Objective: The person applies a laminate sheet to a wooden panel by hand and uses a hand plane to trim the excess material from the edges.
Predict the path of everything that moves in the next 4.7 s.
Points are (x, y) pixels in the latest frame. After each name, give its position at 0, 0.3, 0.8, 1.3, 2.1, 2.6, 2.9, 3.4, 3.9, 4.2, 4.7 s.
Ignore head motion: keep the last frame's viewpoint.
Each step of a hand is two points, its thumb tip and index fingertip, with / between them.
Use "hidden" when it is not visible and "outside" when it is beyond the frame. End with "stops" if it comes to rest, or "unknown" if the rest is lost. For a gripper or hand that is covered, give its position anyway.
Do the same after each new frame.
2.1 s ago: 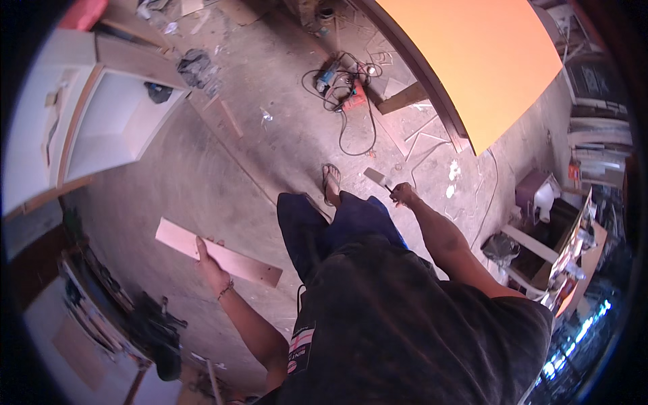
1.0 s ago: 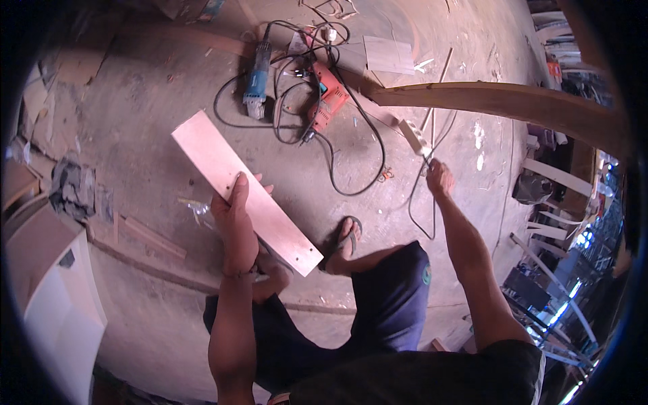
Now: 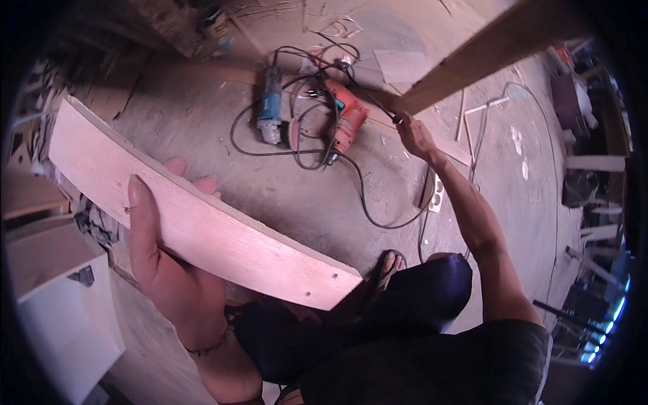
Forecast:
pale wooden plank: (192, 223) (229, 218) (197, 233) (211, 216) (219, 204) (221, 201) (190, 200) (175, 167) (164, 171) (174, 171) (149, 180)
orange electric drill: (347, 118) (347, 118) (347, 118) (347, 118) (347, 118) (347, 118) (347, 118) (347, 118) (336, 121) (364, 148) (291, 101)
black cord with white plug: (344, 65) (381, 118) (382, 192) (448, 184) (450, 176) (446, 175) hidden hidden hidden (432, 190) (432, 190)
blue angle grinder: (270, 105) (270, 105) (270, 105) (270, 105) (270, 105) (270, 105) (270, 105) (270, 105) (270, 105) (278, 112) (261, 133)
left hand: (128, 189)/(164, 165) (162, 168)/(196, 154) (133, 178)/(149, 166) (154, 152)/(166, 147) (168, 140)/(178, 138) (175, 142)/(191, 135) (143, 149)/(160, 140) (151, 130)/(159, 122) (147, 146)/(159, 138) (151, 135)/(166, 128) (128, 151)/(136, 143)
right hand: (400, 124)/(397, 118) (449, 199)/(446, 196) (380, 209)/(397, 202) (441, 188)/(438, 194) (450, 177)/(452, 178) (445, 177)/(446, 176) (408, 159)/(414, 151) (343, 131)/(337, 119) (325, 115)/(319, 101) (371, 169)/(370, 148) (316, 62)/(308, 83)

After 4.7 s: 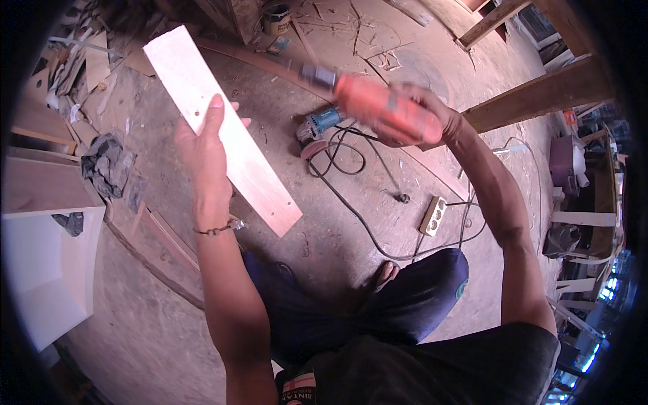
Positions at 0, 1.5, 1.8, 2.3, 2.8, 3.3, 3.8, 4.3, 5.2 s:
pale wooden plank: (223, 134) (281, 130) (276, 135) (276, 122) (287, 124) (289, 125) (294, 122) (283, 124) (266, 65)
orange electric drill: (385, 109) (450, 149) (445, 146) (435, 153) (434, 158) (432, 157) (438, 154) (427, 153) (541, 231)
small metal screw: hidden hidden hidden (284, 105) (299, 109) (302, 111) (306, 111) (297, 112) hidden
left hand: (219, 97)/(217, 96) (288, 95)/(281, 99) (286, 99)/(281, 102) (288, 115)/(281, 95) (297, 118)/(289, 99) (296, 119)/(290, 98) (301, 119)/(295, 100) (292, 117)/(278, 97) (286, 96)/(271, 81)
right hand: (394, 89)/(375, 101) (437, 158)/(418, 146) (442, 158)/(418, 142) (444, 170)/(408, 154) (434, 175)/(395, 160) (434, 173)/(393, 158) (434, 172)/(396, 155) (426, 174)/(388, 158) (416, 178)/(391, 174)

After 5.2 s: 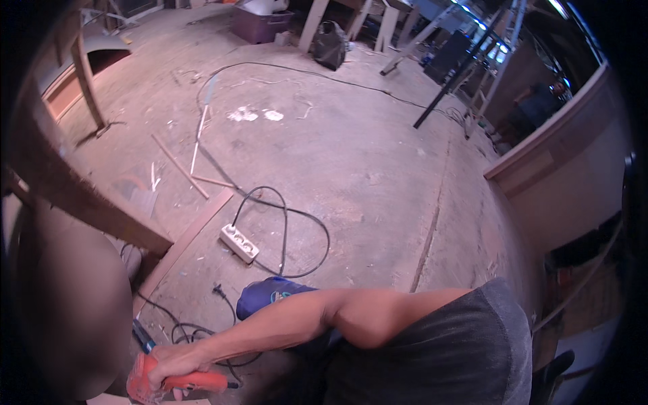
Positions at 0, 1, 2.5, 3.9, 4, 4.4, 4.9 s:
pale wooden plank: (111, 401) outside outside outside outside outside outside
orange electric drill: (152, 379) (149, 365) (161, 358) (159, 355) (158, 355) (146, 318) (206, 341)
small metal screw: hidden hidden (136, 397) (137, 394) (136, 396) outside outside
left hand: (128, 393)/(120, 397) (131, 400)/(123, 396) (137, 399)/(134, 397) (138, 396)/(135, 396) (138, 398)/(136, 398) outside outside
right hand: (158, 389)/(161, 392) (146, 370)/(134, 370) (154, 370)/(150, 365) (151, 367)/(150, 364) (150, 366)/(146, 361) (140, 329)/(138, 330) (196, 342)/(195, 347)

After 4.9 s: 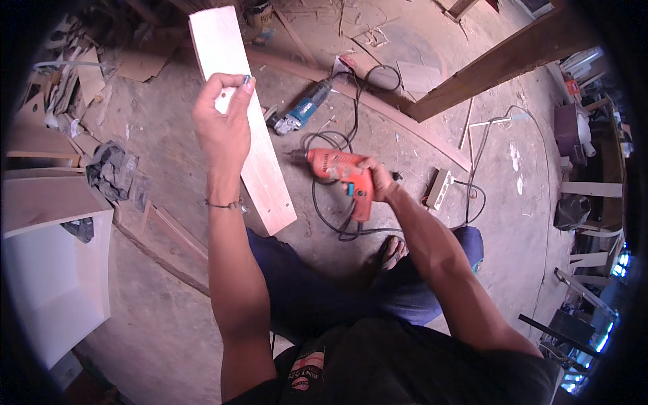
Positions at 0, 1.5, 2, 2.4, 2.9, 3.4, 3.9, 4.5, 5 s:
pale wooden plank: (246, 124) (254, 123) (304, 137) (373, 168) (372, 169) (379, 138) (419, 122) (397, 123) (397, 123)
orange electric drill: (342, 170) (324, 205) (329, 202) stops
small metal screw: (247, 80) (264, 84) (299, 98) (348, 136) hidden hidden hidden hidden hidden
left hand: (250, 79)/(247, 86) (268, 87)/(266, 86) (307, 104)/(302, 101) (345, 137)/(341, 130) (342, 128)/(316, 92) (325, 111)/(284, 103) (311, 96)/(289, 84) (200, 105)/(216, 83) (207, 98)/(217, 79)
right hand: (361, 164)/(340, 161) (385, 226)/(374, 198) (307, 92)/(314, 98) (353, 135)/(365, 140) (405, 164)/(405, 166) (364, 140)/(357, 142) (398, 156)/(397, 151) (372, 168)/(371, 167) (351, 189)/(351, 181)

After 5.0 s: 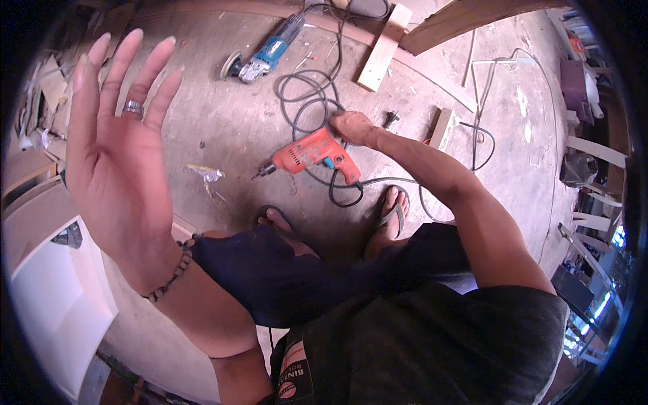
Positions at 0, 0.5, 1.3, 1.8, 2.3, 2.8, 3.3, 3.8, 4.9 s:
pale wooden plank: (384, 49) (384, 49) (388, 44) (384, 45) (374, 28) (389, 50) stops
left hand: (78, 77)/(114, 43) (71, 92)/(105, 51) (112, 57)/(130, 38) (120, 55)/(141, 34) (105, 77)/(119, 57) (140, 58)/(171, 20) (81, 122)/(100, 153) (147, 237)/(156, 238) (120, 230)/(124, 230)
right hand: (340, 134)/(339, 126) (341, 121)/(345, 123) (369, 77)/(380, 73) (370, 56)/(377, 52) (357, 25)/(351, 33) (126, 87)/(123, 83) (294, 70)/(295, 62) (382, 150)/(376, 131) (400, 141)/(398, 123)

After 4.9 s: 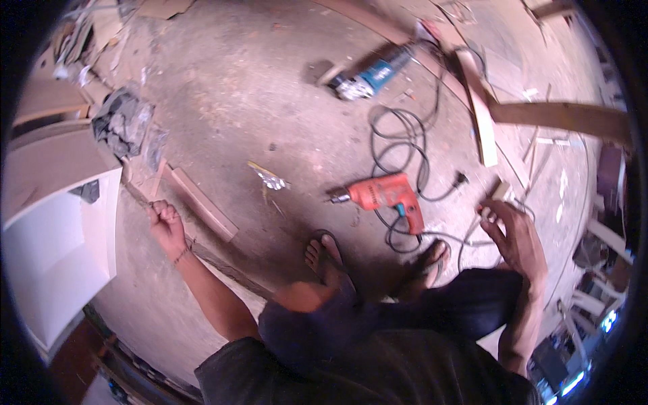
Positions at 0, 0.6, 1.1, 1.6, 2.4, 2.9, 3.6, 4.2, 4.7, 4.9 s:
orange electric drill: (385, 193) (385, 193) (385, 193) (387, 191) (411, 209) (396, 129) hidden hidden hidden hidden
left hand: (149, 208)/(153, 208) (106, 156)/(119, 133) (466, 274)/(445, 254) (464, 217)/(455, 211) (490, 241)/(495, 227) (485, 263)/(488, 254) unknown
right hand: (486, 224)/(488, 206) (522, 223)/(517, 210) (407, 234)/(407, 221) (405, 216)/(401, 208) (398, 203)/(388, 199) (420, 150)/(410, 130) unknown

